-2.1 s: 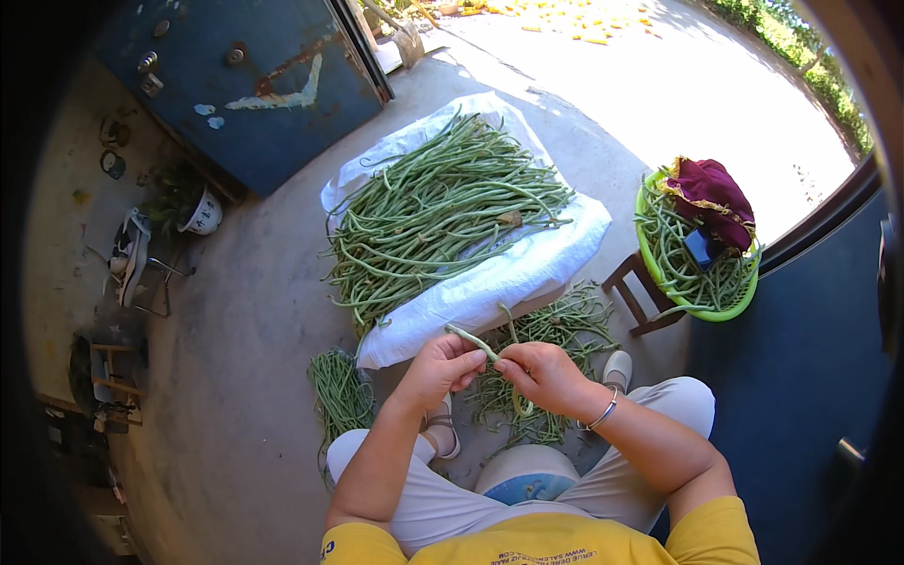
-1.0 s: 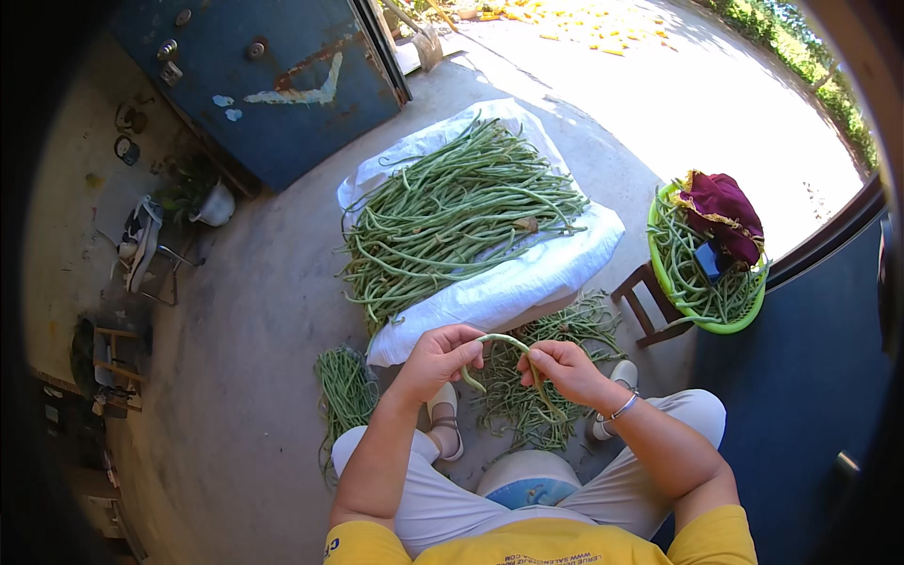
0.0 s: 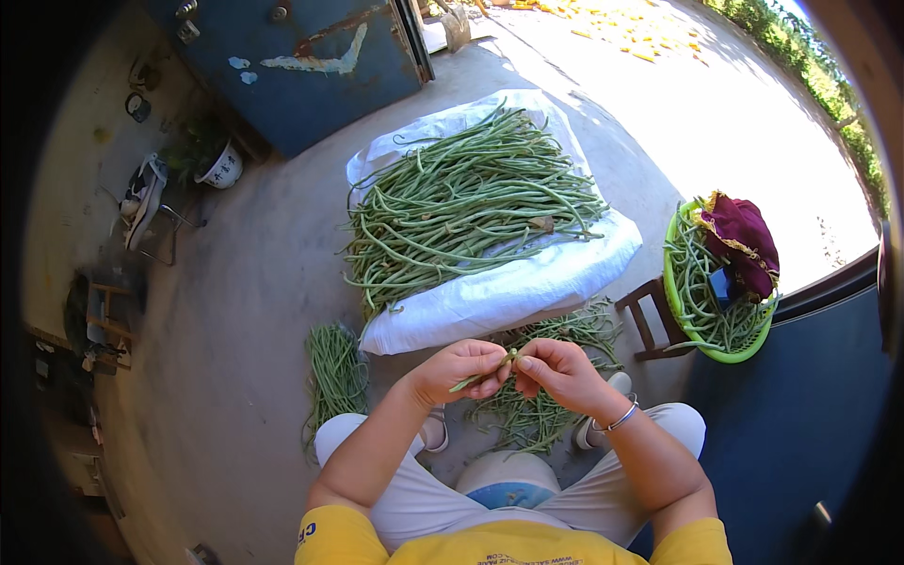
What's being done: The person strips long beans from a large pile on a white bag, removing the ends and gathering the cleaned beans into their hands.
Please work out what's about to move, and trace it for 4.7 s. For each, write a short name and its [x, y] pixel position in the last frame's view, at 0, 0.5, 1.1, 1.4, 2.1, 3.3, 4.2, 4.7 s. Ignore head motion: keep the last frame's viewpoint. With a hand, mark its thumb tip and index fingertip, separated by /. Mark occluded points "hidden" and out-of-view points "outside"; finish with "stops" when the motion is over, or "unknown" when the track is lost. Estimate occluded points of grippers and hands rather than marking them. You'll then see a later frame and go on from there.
long green bean: [508, 357] [506, 344] [515, 348] [518, 323] [512, 340] [401, 326] [436, 325] [428, 314]
long green bean: hidden hidden hidden hidden hidden [536, 308] [502, 329] [508, 339]
left hand: [495, 349]/[501, 371] [465, 311]/[478, 311] [500, 339]/[503, 335] [510, 335]/[515, 334] [468, 312]/[490, 315] [402, 292]/[414, 288] [447, 297]/[460, 295] [452, 297]/[456, 303]
right hand: [522, 366]/[517, 374] [551, 314]/[543, 324] [545, 303]/[532, 318] [542, 304]/[530, 312] [572, 307]/[557, 312] [553, 293]/[545, 306] [530, 368]/[549, 369] [537, 360]/[543, 357]

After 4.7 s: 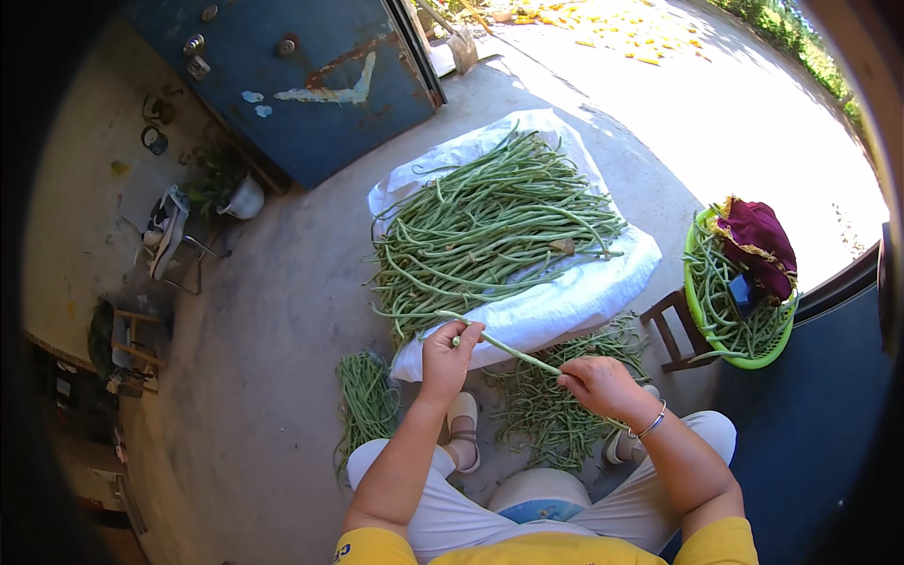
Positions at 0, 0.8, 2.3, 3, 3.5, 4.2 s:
long green bean: [455, 342] [496, 387] hidden hidden hidden hidden
long green bean: [534, 362] [594, 343] [577, 315] [797, 294] [787, 305] hidden
left hand: [477, 325]/[482, 329] [514, 395]/[507, 387] [542, 365]/[548, 369] [599, 362]/[605, 367] [658, 341]/[657, 341] [720, 291]/[711, 276]
right hand: [562, 381]/[568, 377] [612, 347]/[615, 341] [568, 341]/[559, 334] [790, 294]/[786, 288] [783, 304]/[781, 304] [773, 287]/[787, 261]

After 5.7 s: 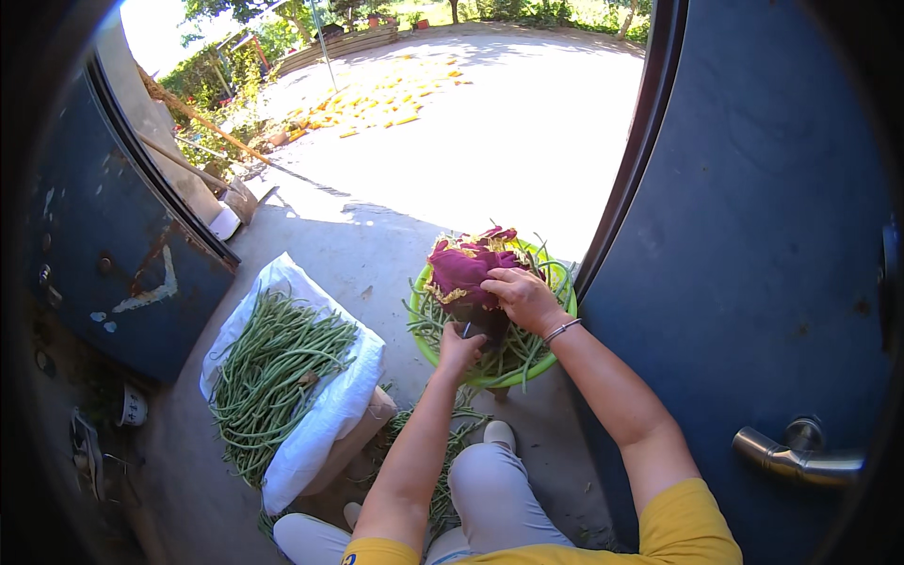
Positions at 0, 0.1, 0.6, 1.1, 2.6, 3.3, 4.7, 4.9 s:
maroon cloth with gold trim: [470, 268] [467, 270] [472, 271] [456, 278] [452, 284] [445, 283] [440, 282] [438, 281]
right hand: [501, 295]/[488, 286] [495, 299]/[481, 290] [496, 301]/[482, 293] [479, 302]/[468, 300] [488, 295]/[479, 296] [479, 291]/[468, 292] stops

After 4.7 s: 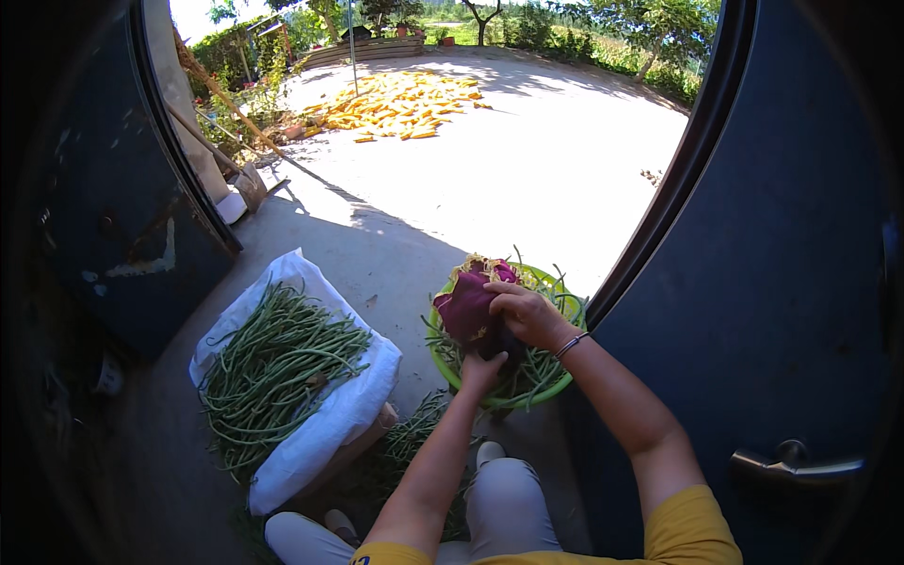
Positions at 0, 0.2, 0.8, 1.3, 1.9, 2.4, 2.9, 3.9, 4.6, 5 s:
maroon cloth with gold trim: [472, 301] [470, 300] [465, 298] [469, 295] [468, 295] [460, 294] [453, 294] [486, 298] [546, 317] [546, 317]
small blue box: [496, 345] [495, 345] [524, 357] [545, 363] [554, 363] [554, 362] [556, 363] [567, 328] hidden hidden
left hand: [504, 355]/[482, 341] [503, 357]/[482, 341] [523, 366]/[503, 352] [548, 371]/[540, 368] [555, 381]/[548, 377] [556, 380]/[548, 376] [562, 383]/[550, 374] [427, 432]/[429, 420] [287, 412]/[290, 404] [285, 420]/[295, 420]
right hand: [507, 311]/[498, 309] [505, 310]/[496, 308] [503, 308]/[492, 307] [507, 303]/[497, 303] [504, 303]/[494, 302] [496, 299]/[486, 298] [497, 297]/[485, 297] [514, 311]/[524, 286] [506, 301]/[506, 283] [361, 358]/[369, 355]

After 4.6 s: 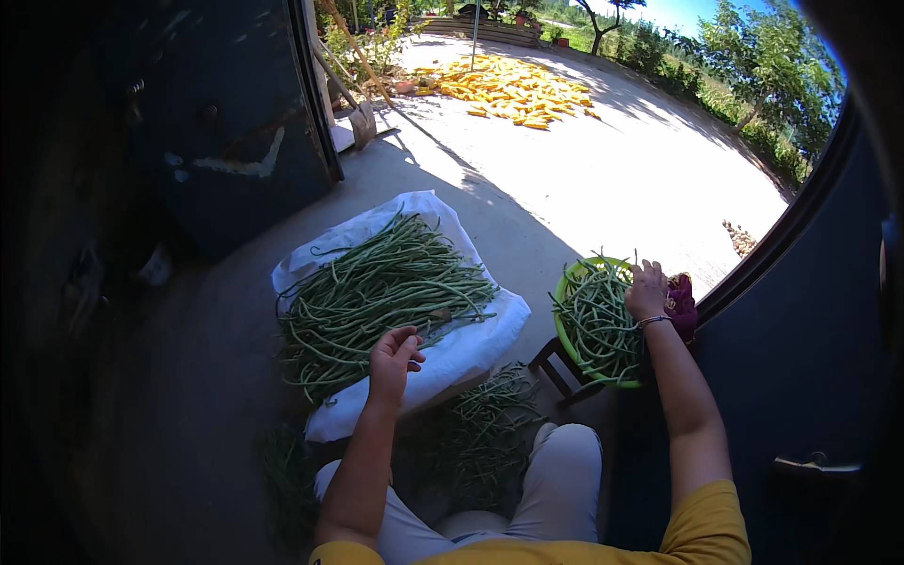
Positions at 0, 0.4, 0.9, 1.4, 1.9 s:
long green bean: hidden [483, 308] [450, 351] [381, 331] [397, 354]
left hand: [414, 338]/[417, 330] [409, 344]/[418, 348] [406, 317]/[423, 316] [322, 305]/[335, 295] [360, 344]/[371, 353]
right hand: [631, 292]/[633, 277] [483, 308]/[489, 308] [481, 371]/[480, 363] [522, 375]/[518, 363] [503, 328]/[500, 319]

